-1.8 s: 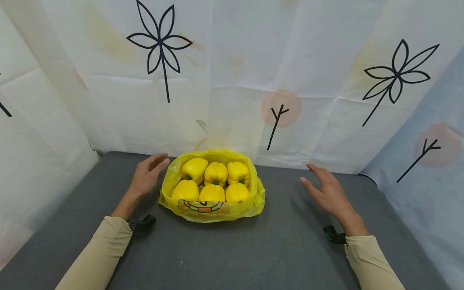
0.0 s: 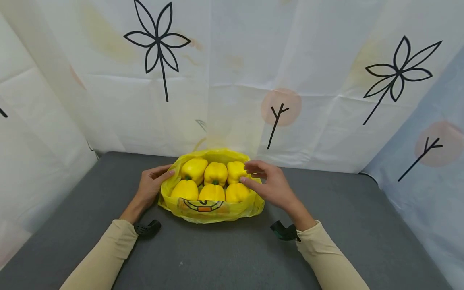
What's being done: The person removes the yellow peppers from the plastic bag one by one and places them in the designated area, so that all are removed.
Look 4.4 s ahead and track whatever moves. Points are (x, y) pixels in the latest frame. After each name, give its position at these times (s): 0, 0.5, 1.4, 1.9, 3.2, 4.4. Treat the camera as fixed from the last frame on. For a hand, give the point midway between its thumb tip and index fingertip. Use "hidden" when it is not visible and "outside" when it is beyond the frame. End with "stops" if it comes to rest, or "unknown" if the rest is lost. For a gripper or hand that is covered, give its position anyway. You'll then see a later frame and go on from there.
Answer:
yellow bell pepper: (237, 193) (237, 193) (236, 194) (237, 195) (238, 195) (268, 168)
right hand: (242, 174) (237, 184) (234, 194) (236, 196) (235, 196) (267, 167)

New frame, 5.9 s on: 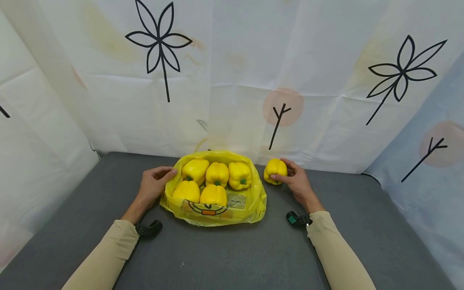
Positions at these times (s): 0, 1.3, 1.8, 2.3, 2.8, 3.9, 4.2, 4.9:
right hand: (277, 167) (279, 167) (279, 166) (279, 167) (279, 167) (279, 156) (266, 160) (230, 177)

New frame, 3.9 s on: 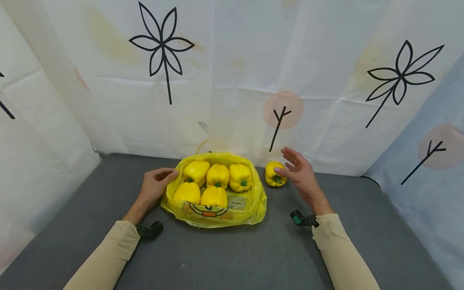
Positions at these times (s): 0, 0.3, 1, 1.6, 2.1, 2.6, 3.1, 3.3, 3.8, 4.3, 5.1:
yellow bell pepper: (214, 197) (214, 197) (214, 197) (214, 197) (213, 198) (214, 198) (214, 199) (214, 199) (216, 195) (223, 187) (244, 172)
right hand: (279, 158) (266, 161) (231, 178) (219, 190) (217, 196) (216, 197) (216, 198) (216, 199) (218, 193) (226, 183) (247, 170)

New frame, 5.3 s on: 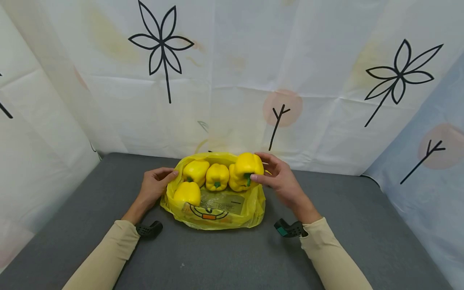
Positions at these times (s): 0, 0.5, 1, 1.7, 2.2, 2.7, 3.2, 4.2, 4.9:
yellow bell pepper: (249, 168) (264, 160) (280, 159) (295, 158) (301, 163) (302, 171) (299, 175) stops
right hand: (252, 166) (268, 158) (284, 155) (300, 154) (306, 159) (307, 165) (304, 169) stops

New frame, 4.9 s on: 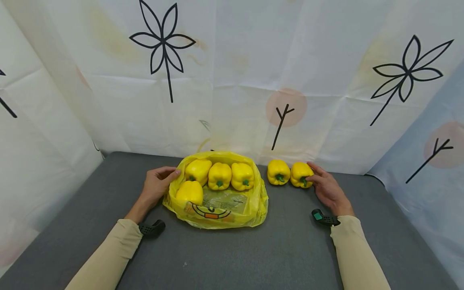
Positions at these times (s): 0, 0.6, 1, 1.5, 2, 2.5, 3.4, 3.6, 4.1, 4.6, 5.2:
right hand: (307, 169) (309, 165) (313, 160) (309, 154) (295, 153) (268, 157) (226, 166) (222, 168) (216, 172) (210, 178) (203, 186)

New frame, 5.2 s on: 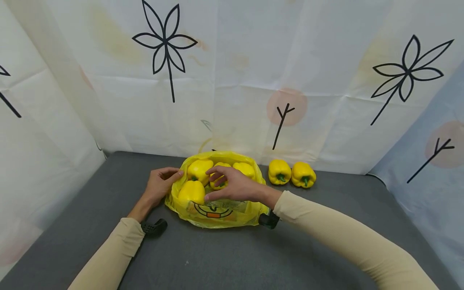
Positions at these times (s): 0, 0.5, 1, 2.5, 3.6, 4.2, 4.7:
yellow bell pepper: (191, 193) (191, 193) (191, 194) (196, 194) (217, 173) (228, 173) (238, 172)
right hand: (203, 186) (195, 188) (193, 190) (194, 194) (216, 170) (228, 168) (238, 167)

